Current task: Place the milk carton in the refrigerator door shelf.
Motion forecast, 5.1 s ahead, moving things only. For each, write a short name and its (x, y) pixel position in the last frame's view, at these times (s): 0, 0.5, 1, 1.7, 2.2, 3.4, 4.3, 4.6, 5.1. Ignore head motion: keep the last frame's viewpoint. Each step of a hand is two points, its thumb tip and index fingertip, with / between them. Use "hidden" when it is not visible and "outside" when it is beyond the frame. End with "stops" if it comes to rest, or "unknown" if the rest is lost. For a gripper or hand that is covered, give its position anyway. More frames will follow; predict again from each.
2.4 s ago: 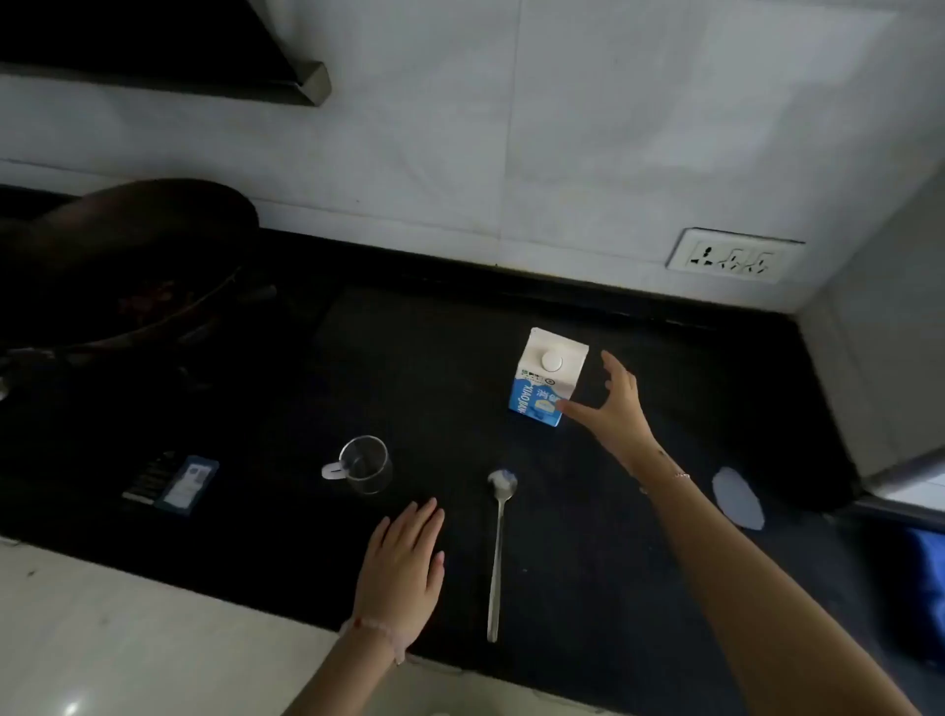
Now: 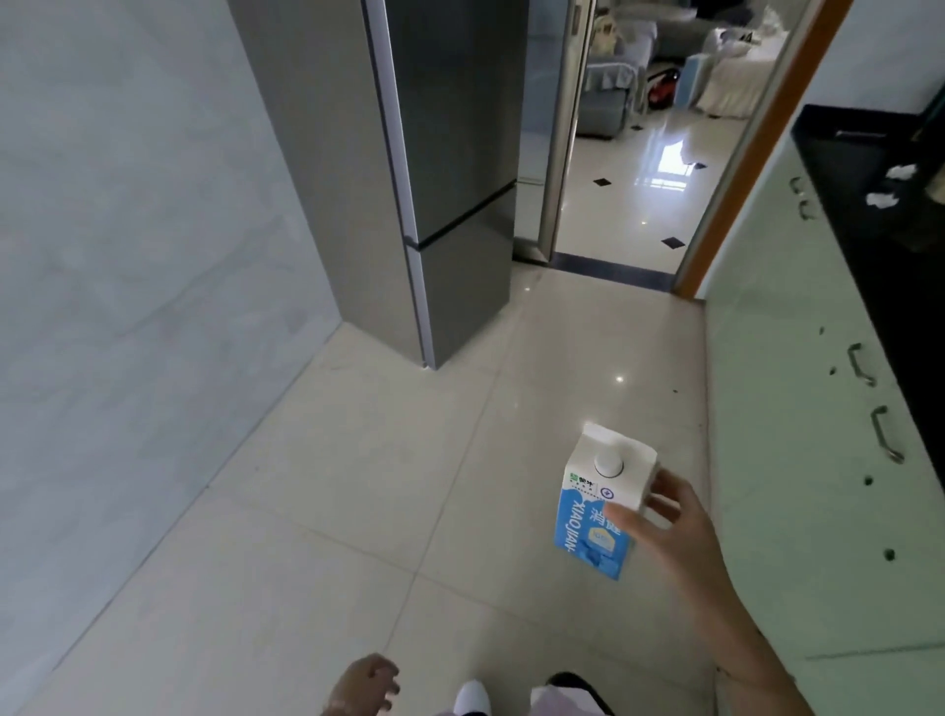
blue and white milk carton: hidden hidden hidden (444, 128) (452, 101) (579, 63) outside outside outside
gray upper refrigerator door: (458, 103) (458, 103) (458, 103) (482, 58) (483, 58) (601, 10) (643, 1) outside outside

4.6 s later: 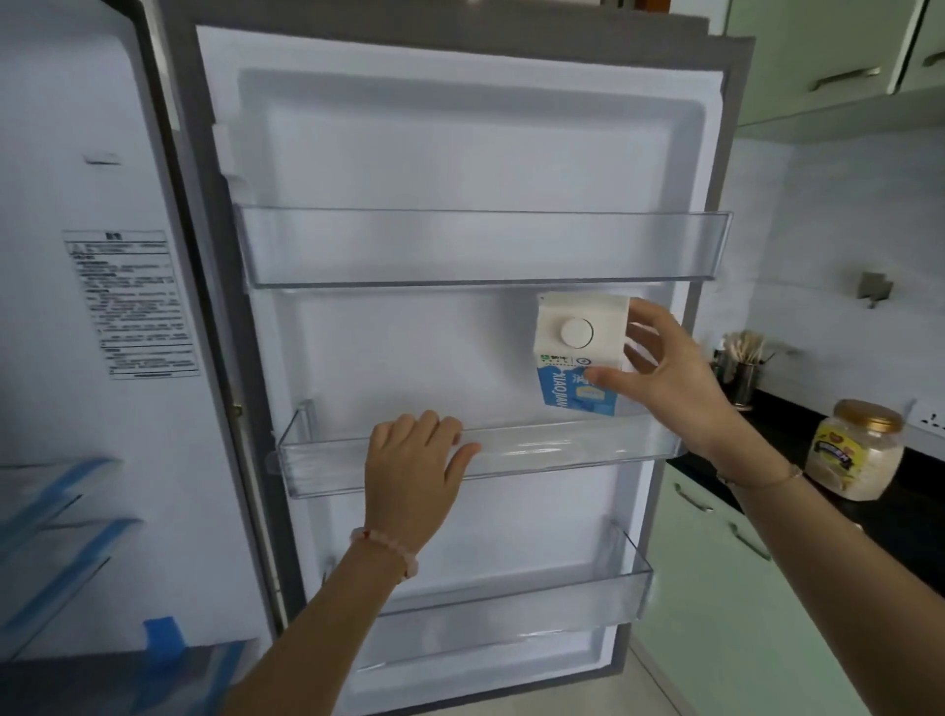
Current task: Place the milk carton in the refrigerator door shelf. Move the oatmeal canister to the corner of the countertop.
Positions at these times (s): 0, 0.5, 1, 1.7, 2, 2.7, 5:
blue and white milk carton: (580, 351) (550, 377) (585, 403) (585, 403) (585, 403) hidden hidden
gray upper refrigerator door: (470, 357) (474, 355) (468, 356) (492, 375) (508, 412) outside outside
left hand: (471, 436)/(450, 443) (474, 434)/(453, 441) (475, 440)/(452, 448) (454, 467)/(421, 468) outside/(476, 625) unknown
right hand: (586, 376)/(610, 310) (548, 386)/(549, 359) (674, 341)/(659, 326) (749, 365)/(693, 385) (839, 463)/(823, 503) outside unknown

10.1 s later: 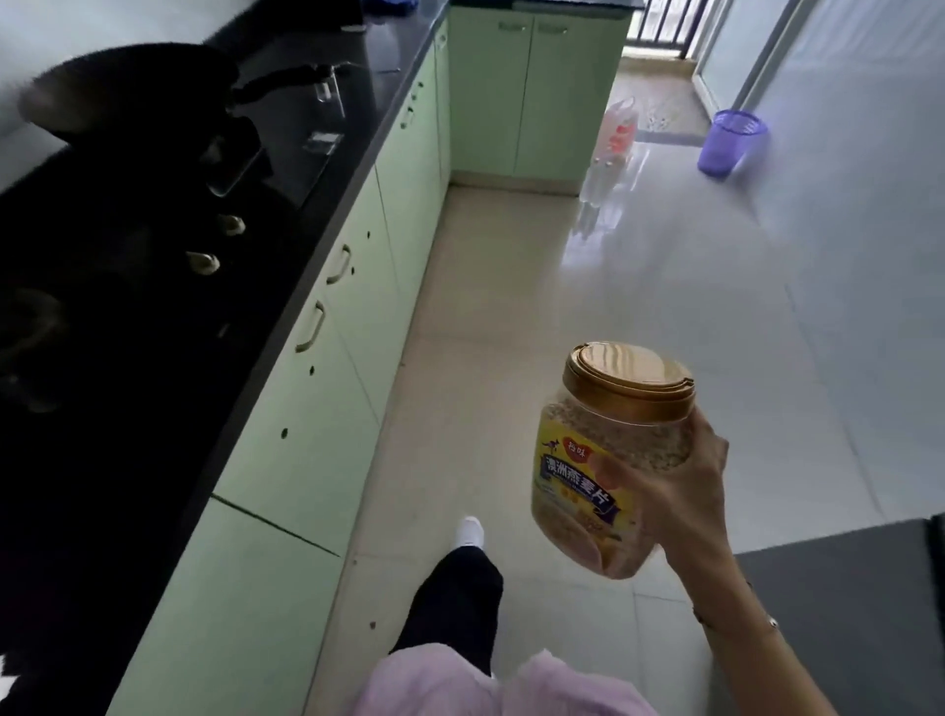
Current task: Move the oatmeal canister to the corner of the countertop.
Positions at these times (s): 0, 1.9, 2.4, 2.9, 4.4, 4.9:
oatmeal canister with gold lid: hidden (523, 5) hidden hidden outside outside

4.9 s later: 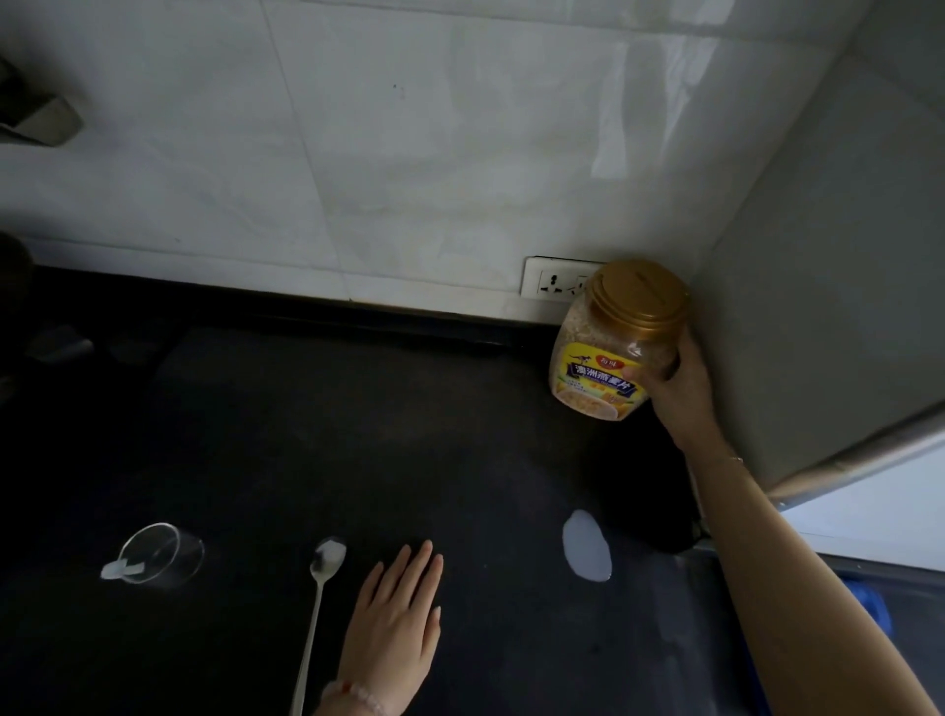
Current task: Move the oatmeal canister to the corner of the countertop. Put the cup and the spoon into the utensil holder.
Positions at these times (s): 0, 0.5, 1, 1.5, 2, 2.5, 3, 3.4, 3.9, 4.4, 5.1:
small clear glass cup: (162, 555) (162, 555) (162, 555) (162, 555) (162, 555) (165, 553) (163, 554) (70, 589) outside outside outside
long metal spoon: (313, 623) (313, 623) (313, 623) (313, 623) (313, 623) (320, 639) (311, 643) (306, 634) outside outside outside
left hand: (433, 590)/(432, 586) (434, 591)/(437, 587) (438, 622)/(438, 582) (402, 651)/(417, 615) (88, 715)/(87, 671) (95, 578)/(111, 556) (110, 580)/(121, 587) (16, 637)/(34, 639) outside outside unknown
right hand: (626, 372)/(650, 319) (635, 371)/(665, 326) (619, 582)/(603, 571) outside (355, 697)/(358, 660) (305, 611)/(318, 611) (299, 618)/(292, 624) (290, 609)/(284, 614) (102, 714)/outside outside outside

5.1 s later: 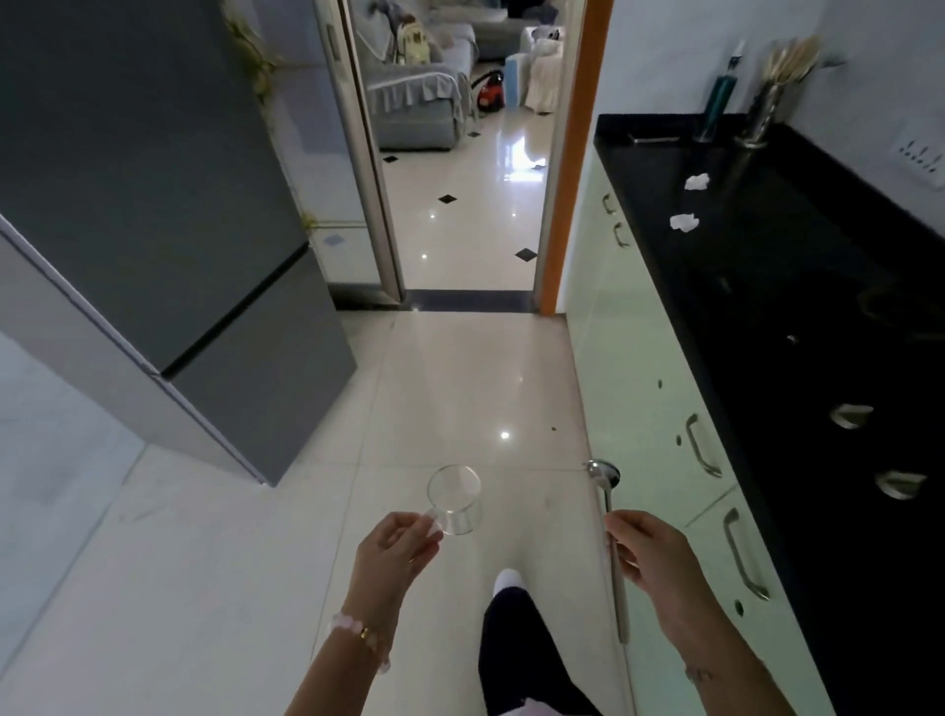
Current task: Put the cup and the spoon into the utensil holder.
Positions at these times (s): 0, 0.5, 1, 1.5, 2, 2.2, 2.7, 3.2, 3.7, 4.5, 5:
small clear glass cup: (455, 499) (490, 302) (556, 189) (621, 163) (695, 133) (725, 131) (777, 147) (783, 152) (759, 156) (736, 150) (735, 148)
long metal spoon: (613, 549) (615, 339) (638, 240) (679, 199) (734, 164) (740, 163) (754, 159) (760, 166) (777, 147) (803, 62) (789, 83)
left hand: (432, 517)/(436, 525) (475, 315)/(479, 320) (541, 193)/(543, 200) (607, 163)/(608, 172) (682, 132)/(682, 139) (713, 127)/(712, 135) (767, 141)/(766, 148) (771, 147)/(771, 152) (749, 149)/(748, 154) (724, 144)/(723, 147) (723, 143)/(723, 146)
right hand: (604, 524)/(599, 528) (609, 321)/(605, 320) (637, 225)/(633, 228) (683, 185)/(678, 189) (744, 152)/(740, 154) (751, 153)/(750, 155) (766, 150)/(766, 154) (773, 156)/(774, 160) (788, 137)/(789, 139) (799, 58)/(799, 62) (784, 78)/(784, 91)

